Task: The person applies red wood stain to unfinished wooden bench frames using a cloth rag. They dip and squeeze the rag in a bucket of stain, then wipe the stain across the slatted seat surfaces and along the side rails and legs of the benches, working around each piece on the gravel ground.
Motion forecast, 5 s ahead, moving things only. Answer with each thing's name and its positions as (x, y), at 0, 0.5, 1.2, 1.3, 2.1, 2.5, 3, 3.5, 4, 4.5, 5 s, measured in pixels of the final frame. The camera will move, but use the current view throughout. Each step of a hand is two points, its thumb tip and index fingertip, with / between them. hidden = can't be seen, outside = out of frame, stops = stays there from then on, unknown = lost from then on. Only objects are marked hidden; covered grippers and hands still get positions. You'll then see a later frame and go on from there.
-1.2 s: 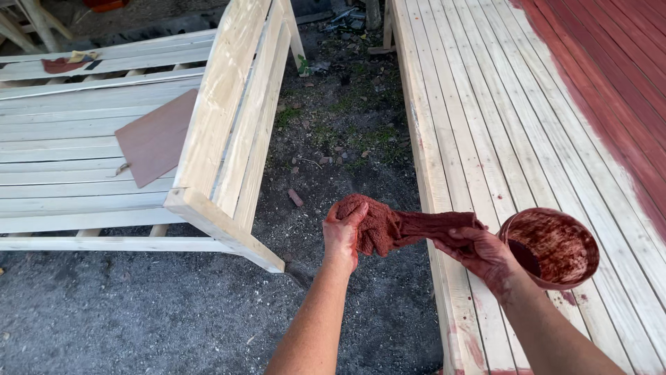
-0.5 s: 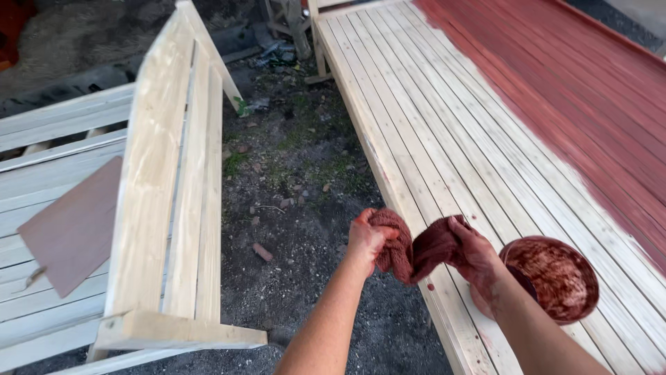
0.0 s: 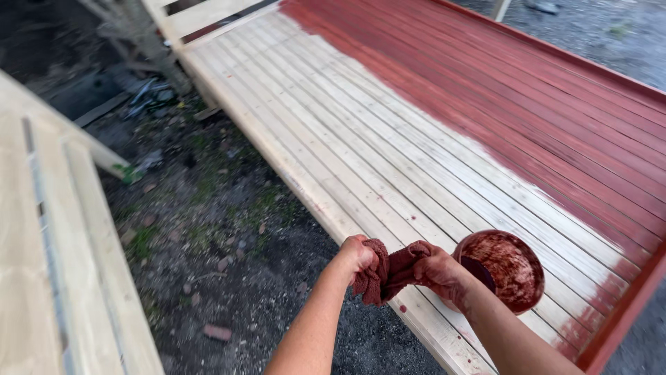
red-stained cloth rag: (391, 271) (419, 315) outside outside outside outside outside outside outside outside outside
left hand: (377, 264)/(367, 234) (419, 301)/(430, 306) outside outside outside outside outside outside outside outside outside
right hand: (417, 275)/(398, 257) (456, 293)/(450, 288) outside outside outside outside outside outside outside outside outside

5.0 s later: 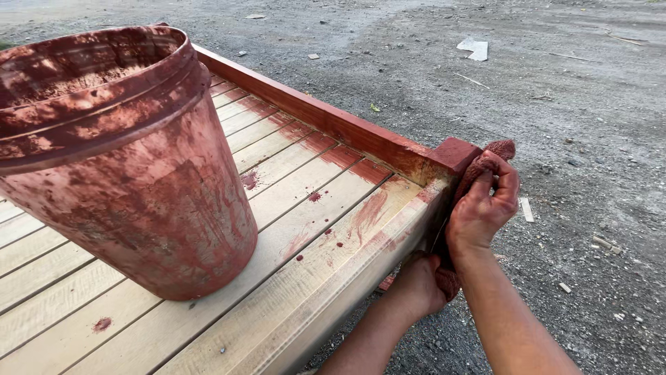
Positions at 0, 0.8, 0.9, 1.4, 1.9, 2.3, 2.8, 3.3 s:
red-stained cloth rag: (447, 224) (435, 236) (427, 246) (440, 226) (456, 226) (457, 236) stops
left hand: (465, 223)/(457, 218) (455, 231)/(463, 225) (440, 238)/(453, 228) (464, 233)/(458, 226) (479, 234)/(478, 219) (479, 225)/(480, 197) (477, 232)/(481, 204) (473, 211)/(473, 175)
right hand: (491, 151)/(490, 141) (454, 192)/(461, 191) (446, 209)/(456, 204) (459, 168)/(468, 174) (453, 160)/(469, 154) (432, 176)/(436, 156) (439, 179)/(448, 163) (439, 172)/(431, 158)

